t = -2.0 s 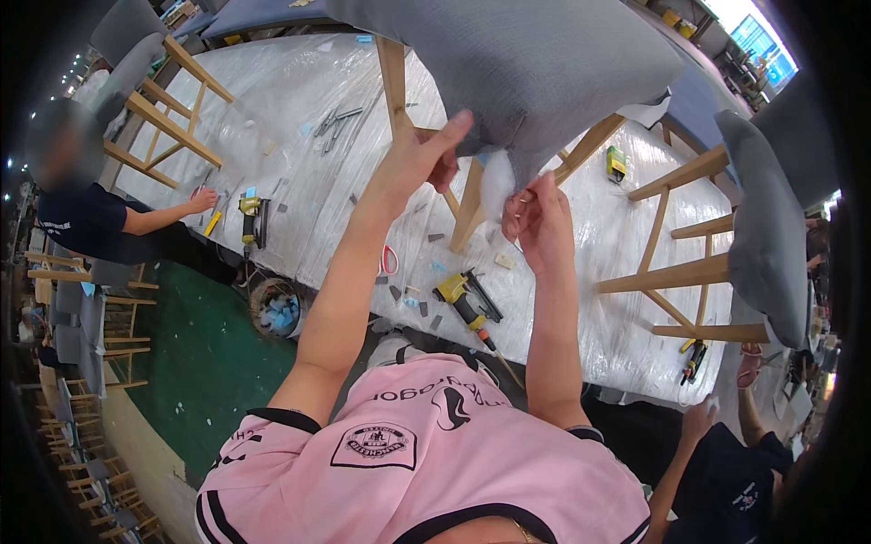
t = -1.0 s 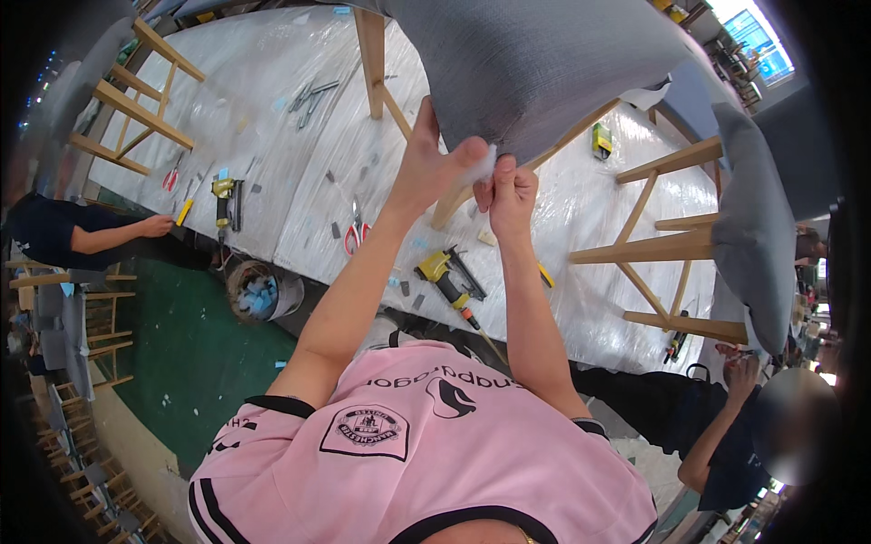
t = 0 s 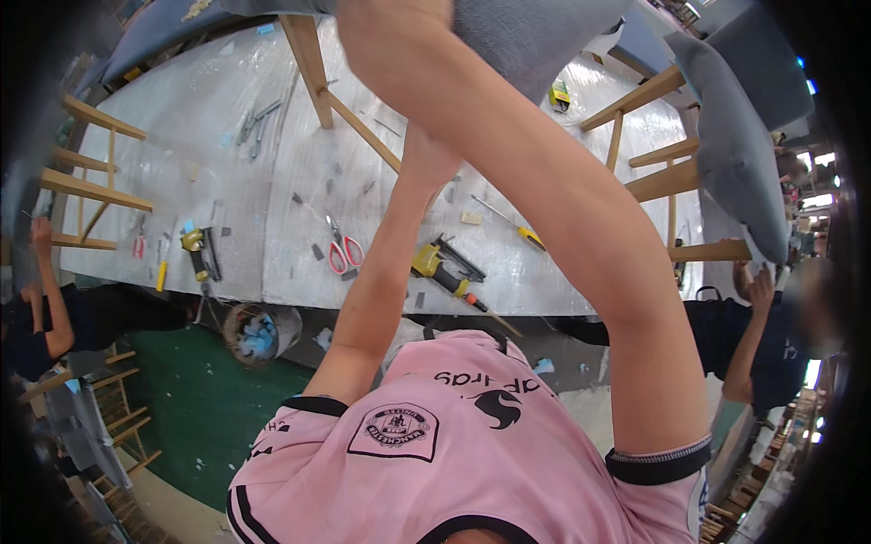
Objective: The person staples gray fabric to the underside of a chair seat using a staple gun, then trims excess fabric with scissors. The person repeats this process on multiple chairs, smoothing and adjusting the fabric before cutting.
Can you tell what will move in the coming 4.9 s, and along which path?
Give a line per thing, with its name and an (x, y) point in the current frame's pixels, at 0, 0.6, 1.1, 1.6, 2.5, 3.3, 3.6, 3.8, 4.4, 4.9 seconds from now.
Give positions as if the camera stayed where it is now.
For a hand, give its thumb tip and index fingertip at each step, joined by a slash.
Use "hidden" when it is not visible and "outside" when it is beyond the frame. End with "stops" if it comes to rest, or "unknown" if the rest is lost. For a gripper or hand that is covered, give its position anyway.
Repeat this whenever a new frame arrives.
gray upholstered wooden chair: (504, 41) (458, 30) (412, 21) (496, 52) (482, 52) (489, 11) (489, 40) (491, 46) (504, 42) (502, 52)
left hand: (482, 120)/(470, 94) (488, 118)/(460, 73) (505, 106)/(481, 74) (473, 108)/(454, 74) (480, 109)/(465, 80) (481, 103)/(464, 83) (467, 114)/(477, 99) (466, 119)/(471, 96) (506, 116)/(485, 93) (494, 112)/(479, 93)
right hand: outside outside outside outside (550, 123)/(520, 139) (524, 121)/(498, 166) (524, 132)/(501, 176) (520, 134)/(504, 179) (520, 132)/(495, 174) (514, 127)/(493, 172)

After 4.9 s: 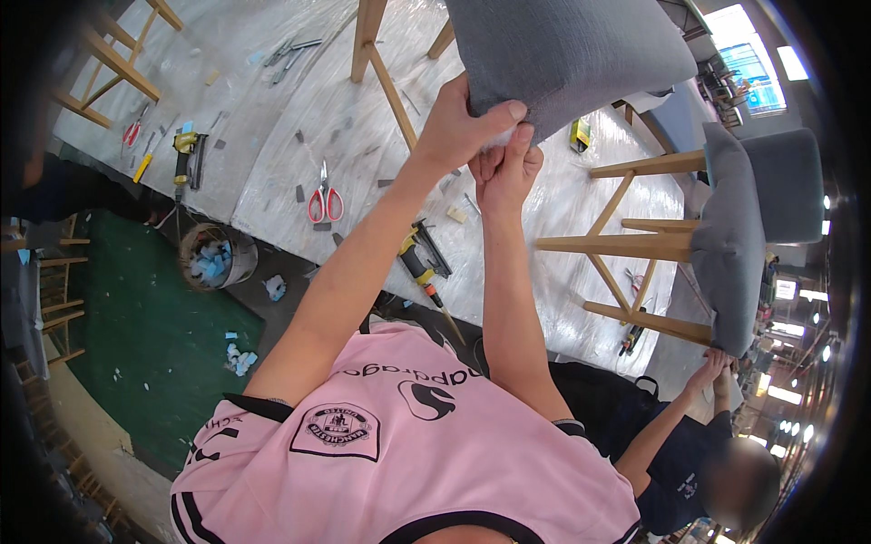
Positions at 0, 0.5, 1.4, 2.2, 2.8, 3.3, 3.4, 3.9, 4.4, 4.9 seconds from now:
gray upholstered wooden chair: (544, 61) (546, 69) (547, 60) (514, 102) (540, 53) (546, 46) (550, 41) (552, 37) (544, 24) (561, 37)
small pale wooden block: (456, 214) (456, 214) (456, 214) (456, 214) (469, 209) (480, 205) (483, 204) (572, 120) (558, 111) (576, 137)
left hand: (517, 109)/(508, 91) (486, 103)/(496, 127) (511, 110)/(498, 88) (489, 116)/(475, 82) (493, 101)/(447, 59) (506, 104)/(467, 58) (509, 103)/(470, 58) (524, 104)/(498, 60) (521, 102)/(495, 60) (533, 108)/(504, 60)
right hand: (530, 130)/(495, 166) (527, 137)/(491, 171) (520, 127)/(494, 172) (466, 225)/(463, 232) (449, 215)/(461, 211) (458, 225)/(464, 226) (480, 210)/(484, 212) (559, 131)/(577, 143) (547, 125)/(567, 136) (567, 148)/(581, 150)

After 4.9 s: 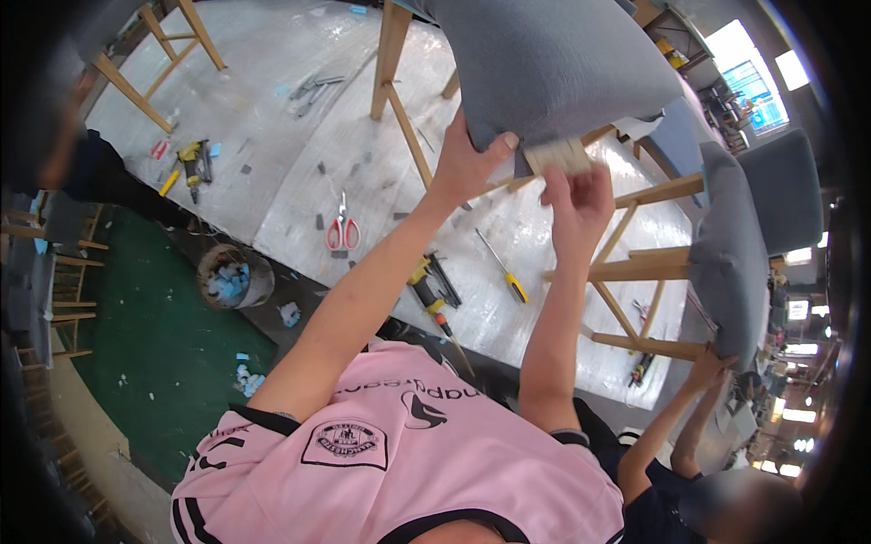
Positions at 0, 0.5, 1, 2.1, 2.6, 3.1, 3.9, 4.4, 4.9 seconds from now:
gray upholstered wooden chair: (538, 68) (534, 100) (525, 92) (512, 60) (499, 49) (495, 41) (559, 69) (550, 59) (563, 38)
yellow pneumatic staple gun: (431, 284) (414, 275) (450, 266) (577, 204) (466, 170) (451, 189) (457, 285) (456, 294) (456, 294)
small pale wooden block: (555, 156) (486, 235) stops
left hand: (515, 134)/(491, 93) (488, 124)/(463, 85) (476, 117)/(455, 79) (476, 121)/(454, 87) (492, 146)/(496, 112) (464, 140)/(480, 123) (524, 70)/(532, 45) (492, 18)/outside (462, 6)/outside
right hand: (548, 167)/(562, 168) (418, 286)/(430, 271) (447, 279)/(462, 261) (529, 200)/(536, 186) (426, 183)/(471, 167) (429, 204)/(477, 191) (441, 292)/(462, 279) (517, 261)/(523, 252) (576, 124)/(602, 113)

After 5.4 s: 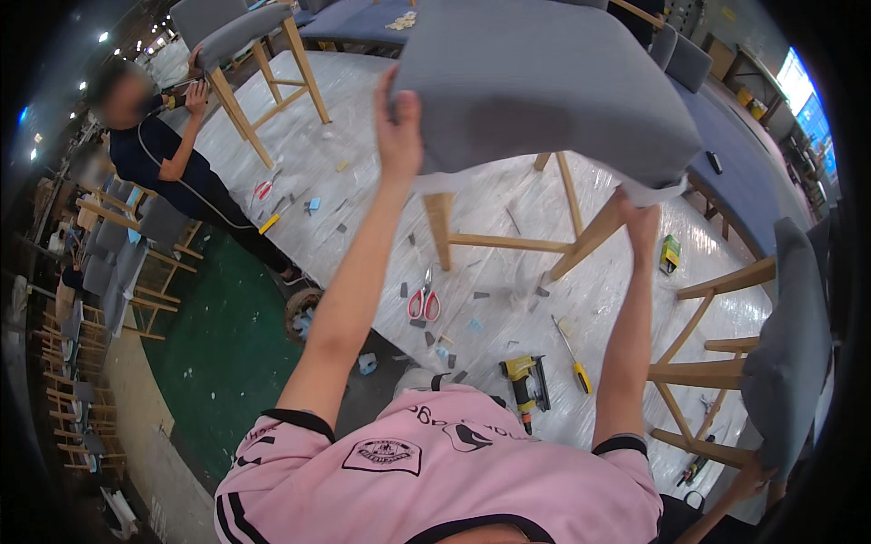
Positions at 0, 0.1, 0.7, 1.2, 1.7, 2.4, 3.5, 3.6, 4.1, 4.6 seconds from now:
gray upholstered wooden chair: (538, 109) (559, 123) (519, 145) (501, 138) (517, 147) (558, 154) (569, 160) stops
red and white scissors: (425, 298) (425, 298) (425, 298) (425, 298) (425, 298) (443, 299) (512, 365) (530, 339) (518, 259) (511, 251)
white and blue padding piece: hidden hidden (471, 211) (471, 211) (471, 211) (493, 188) (492, 197) (504, 205) (490, 198) (482, 197)
left hand: (407, 90)/(394, 67) (462, 114)/(437, 75) (474, 207)/(477, 155) (463, 180)/(462, 171) (476, 141)/(465, 115) (490, 180)/(435, 127) (481, 211)/(468, 199) (497, 202)/(477, 194) (494, 191)/(482, 189) (493, 189)/(478, 190)
right hand: (617, 191)/(626, 184) (642, 185)/(650, 184) (524, 217)/(516, 198) (530, 217)/(524, 207) (546, 147)/(542, 137) (422, 328)/(424, 318) (473, 373)/(485, 341) (490, 338)/(508, 308) (480, 271)/(509, 206) (479, 248)/(503, 204)

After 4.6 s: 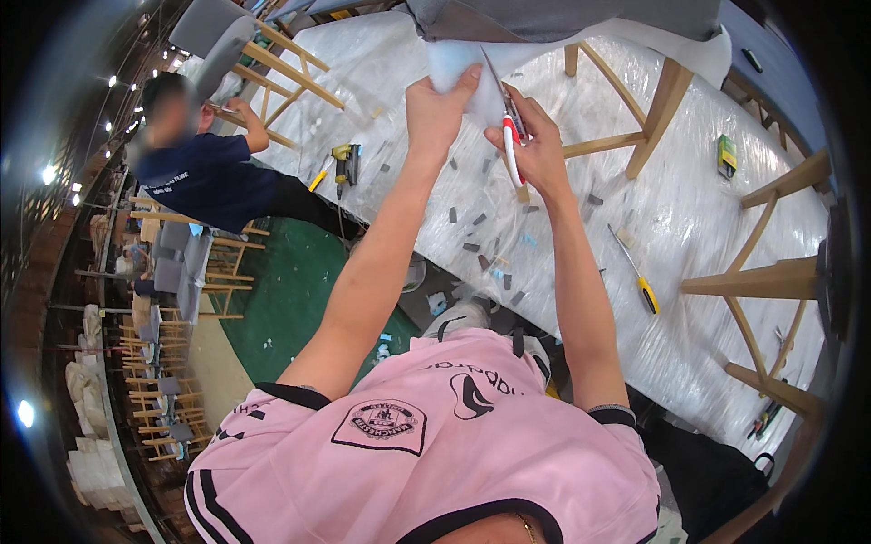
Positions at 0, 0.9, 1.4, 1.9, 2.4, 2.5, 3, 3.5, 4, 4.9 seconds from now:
red and white scissors: (509, 125) (590, 96) (615, 93) (601, 53) (576, 40) (579, 39) (563, 36) (560, 44) (555, 54) (573, 123)
white and blue padding piece: (460, 75) (401, 55) (468, 87) (473, 86) (473, 83) (476, 82) (477, 82) (477, 85) (471, 91) (438, 91)
left hand: (478, 71)/(471, 79) (378, 45)/(406, 26) (464, 54)/(464, 50) (479, 61)/(479, 56) (485, 61)/(488, 59) (488, 63)/(491, 60) (500, 69)/(507, 72) (506, 80)/(502, 75) (500, 98)/(495, 90) (445, 70)/(473, 77)
right hand: (481, 132)/(504, 90) (574, 111)/(575, 119) (596, 107)/(591, 94) (590, 81)/(598, 59) (558, 66)/(564, 50) (559, 68)/(563, 50) (545, 71)/(562, 46) (544, 68)/(558, 58) (529, 83)/(560, 63) (530, 138)/(579, 127)

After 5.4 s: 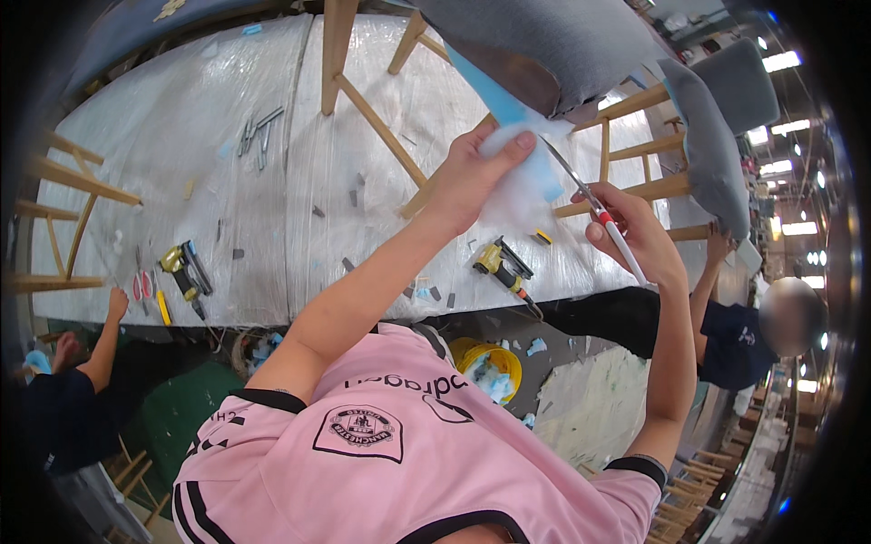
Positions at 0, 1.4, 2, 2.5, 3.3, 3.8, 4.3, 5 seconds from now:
gray upholstered wooden chair: (524, 54) (524, 54) (524, 54) (524, 54) (524, 54) (524, 54) (501, 43) (583, 12)
red and white scissors: (599, 212) (476, 316) (442, 184) (461, 165) (454, 281) (448, 283) (521, 418) (587, 326)
white and blue padding piece: (520, 174) (523, 175) (523, 175) (523, 175) (549, 205) (434, 282) (504, 379) hidden
left hand: (530, 136)/(530, 136) (480, 96)/(482, 91) (494, 95)/(483, 104) (493, 92)/(483, 103) (522, 120)/(510, 128) (436, 264)/(429, 260) outside outside
right hand: (579, 228)/(582, 203) (459, 302)/(474, 281) (422, 166)/(452, 153) (443, 144)/(465, 139) (447, 267)/(452, 260) (430, 282)/(452, 260) (526, 403)/(522, 407) (586, 317)/(583, 312)

